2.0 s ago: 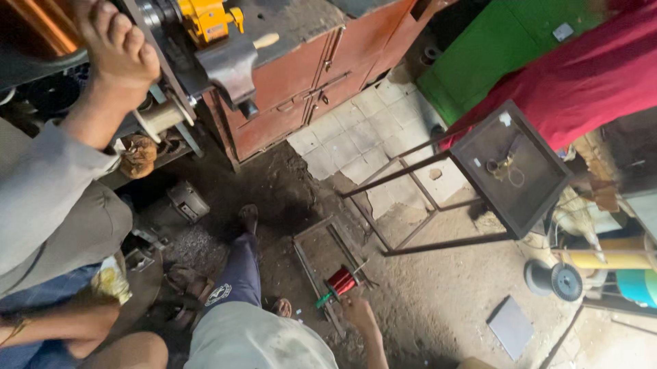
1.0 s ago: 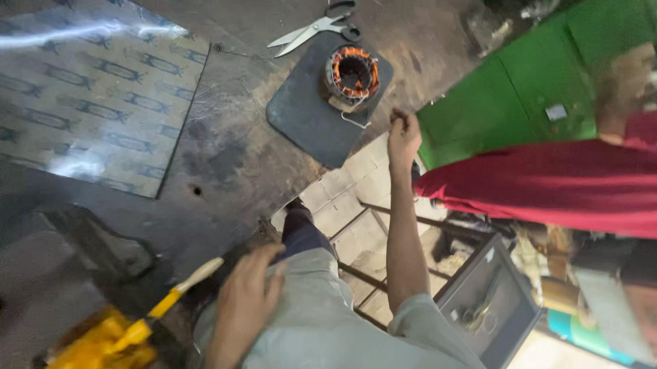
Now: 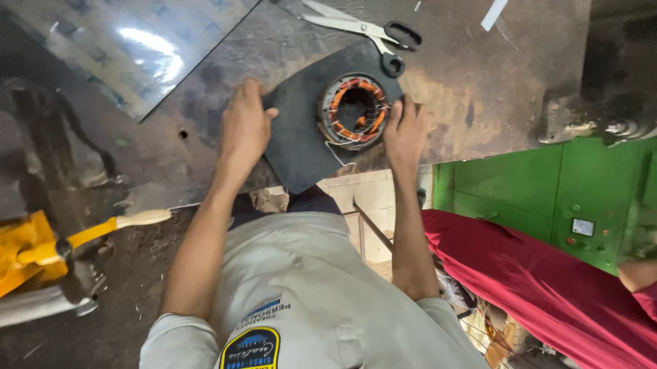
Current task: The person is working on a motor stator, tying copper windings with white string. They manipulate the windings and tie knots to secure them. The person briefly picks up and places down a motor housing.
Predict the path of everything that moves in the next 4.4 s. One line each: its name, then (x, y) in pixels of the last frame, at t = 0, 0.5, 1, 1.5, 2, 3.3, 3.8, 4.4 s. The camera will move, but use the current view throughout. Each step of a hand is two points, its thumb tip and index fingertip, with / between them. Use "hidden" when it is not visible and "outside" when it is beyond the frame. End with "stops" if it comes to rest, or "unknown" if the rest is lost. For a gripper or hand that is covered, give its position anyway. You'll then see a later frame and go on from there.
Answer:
motor stator with copper windings: (354, 112) (263, 121) (265, 116) (263, 118) (262, 117) (259, 116) (266, 114) (267, 115)
dark rubber mat: (308, 123) (244, 144) (214, 120) stops
white string: (338, 158) (338, 158) (262, 158) (298, 148) (267, 164) (265, 166) (269, 166) (280, 166)
left hand: (275, 109)/(259, 89) (203, 135)/(209, 114) (251, 146)/(257, 139) (256, 148)/(257, 137) (257, 151)/(255, 135) (257, 149)/(254, 133) (271, 152)/(269, 139) (275, 153)/(269, 139)
right hand: (397, 101)/(406, 93) (309, 118)/(323, 103) (268, 152)/(282, 156) (308, 159)/(314, 151) (274, 159)/(267, 146) (273, 154)/(279, 148) (280, 162)/(278, 150) (286, 161)/(290, 149)

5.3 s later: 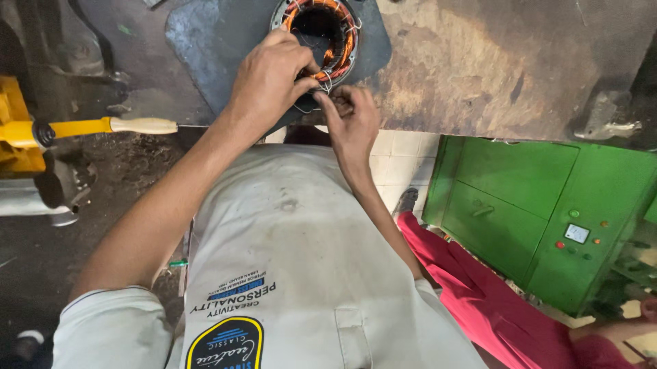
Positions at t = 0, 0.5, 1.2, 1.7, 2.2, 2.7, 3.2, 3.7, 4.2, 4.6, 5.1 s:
white string: (324, 88) (329, 102) (326, 89) (353, 81) (382, 84) (375, 65) (344, 42) (350, 60) (352, 52) (359, 44) (340, 50)
left hand: (316, 86)/(311, 69) (299, 86)/(294, 69) (299, 84)/(298, 68) (311, 95)/(317, 76) (318, 91)/(319, 75) (312, 97)/(318, 77) (313, 103)/(318, 85) (310, 96)/(316, 86) (309, 92)/(312, 85) (308, 92)/(314, 82) (313, 97)/(314, 80)
right hand: (322, 102)/(338, 102) (348, 121)/(346, 138) (350, 106)/(339, 114) (397, 88)/(378, 101) (429, 97)/(440, 72) (406, 31)/(408, 21) (338, 40)/(327, 33) (356, 55)/(326, 46) (346, 49)/(325, 42) (357, 28)/(331, 24) (347, 67)/(342, 50)

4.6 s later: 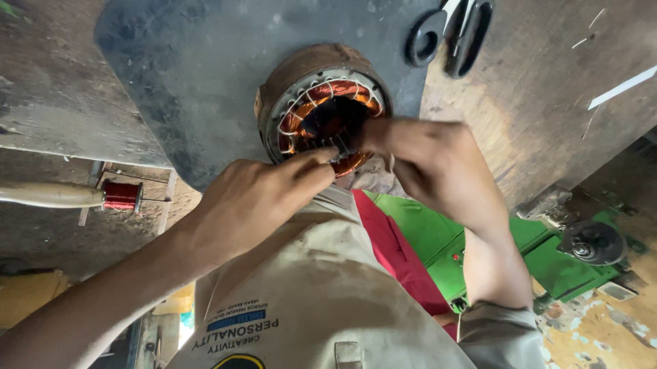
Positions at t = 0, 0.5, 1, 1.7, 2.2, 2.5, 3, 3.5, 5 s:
motor stator with copper windings: (323, 111) (326, 107) (325, 101) (334, 122) (338, 139) (335, 140) (322, 130) (331, 133) (330, 163)
white string: (390, 169) (362, 148) (361, 157) (370, 172) (367, 173) (363, 189) (339, 180) (362, 181) (345, 164)
left hand: (304, 181)/(316, 172) (309, 197)/(318, 178) (310, 186)/(312, 175) (319, 187)/(325, 174) (322, 192)/(331, 177) (318, 196)/(327, 183) (317, 187)/(323, 175) (319, 188)/(323, 173) (310, 193)/(317, 191)
right hand: (396, 154)/(368, 145) (363, 173)/(366, 158) (369, 155)/(352, 139) (372, 194)/(383, 193) (341, 183)/(354, 181) (363, 190)/(383, 185) (343, 155)/(350, 145) (347, 190)/(352, 195) (347, 175)/(348, 176)

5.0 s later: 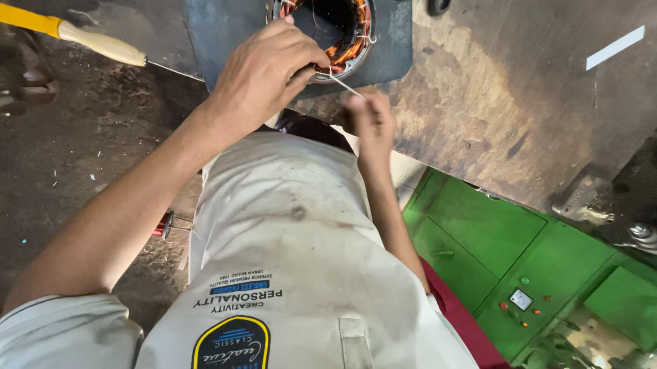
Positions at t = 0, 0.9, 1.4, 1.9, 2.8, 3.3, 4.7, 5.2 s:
motor stator with copper windings: (324, 31) (327, 33) (324, 18) (322, 18) (315, 12) outside outside (311, 4)
white string: (346, 85) (336, 88) (345, 53) (339, 56) (362, 67) (354, 72) (354, 48) (357, 28)
left hand: (310, 75)/(315, 64) (315, 82)/(315, 67) (324, 77)/(321, 60) (323, 78)/(319, 63) (298, 53)/(298, 37) (289, 53)/(303, 29) (296, 48)/(307, 20) (287, 59)/(299, 39)
right hand: (349, 96)/(350, 101) (355, 108)/(350, 118) (348, 72)/(343, 47) (348, 84)/(332, 45) (425, 78)/(423, 69) (416, 77)/(417, 55) (369, 40)/(371, 22) (341, 28)/(343, 23)

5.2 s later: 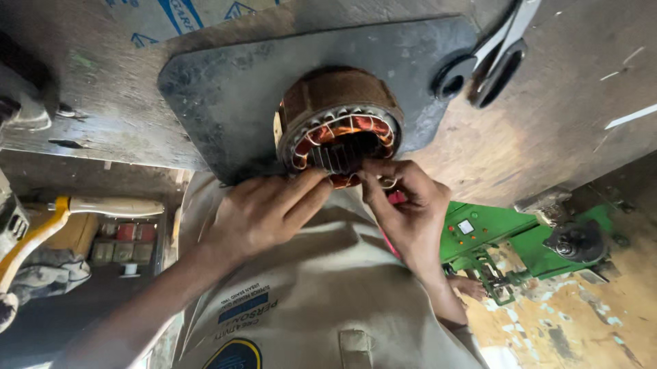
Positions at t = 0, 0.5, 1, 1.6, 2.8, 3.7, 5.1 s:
motor stator with copper windings: (339, 125) (340, 124) (341, 124) (339, 126) (341, 129) (344, 158) (349, 151)
white string: (384, 182) (376, 180) (355, 174) (346, 163) (354, 168) (338, 189) (338, 182)
left hand: (308, 198)/(322, 183) (315, 197)/(317, 188) (312, 194)/(307, 191) (310, 191)/(310, 187) (312, 192)/(321, 181) (325, 199)/(326, 190) (322, 193)/(323, 182)
right hand: (367, 176)/(371, 164) (359, 178)/(361, 167) (361, 185)/(362, 168) (356, 173)/(355, 163) (359, 175)/(361, 165) (347, 178)/(350, 164) (322, 205)/(340, 203)

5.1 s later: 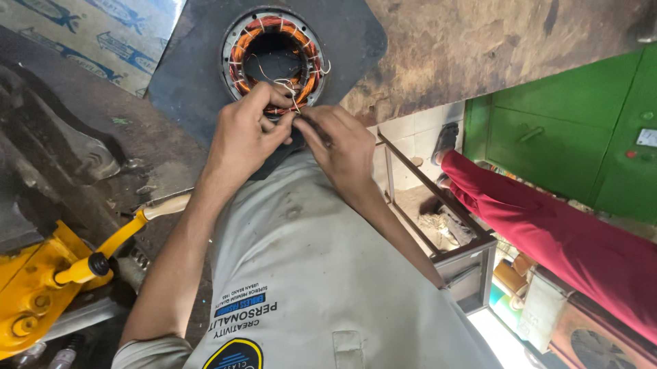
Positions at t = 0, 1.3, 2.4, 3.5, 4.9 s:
motor stator with copper windings: (273, 62) (273, 66) (269, 70) (274, 70) (280, 80)
white string: (291, 94) (297, 105) (310, 102) (302, 107) (309, 103)
right hand: (297, 125)/(305, 110) (309, 123)/(312, 122) (350, 121)/(357, 114) (307, 102)/(304, 86) (309, 114)/(331, 97)

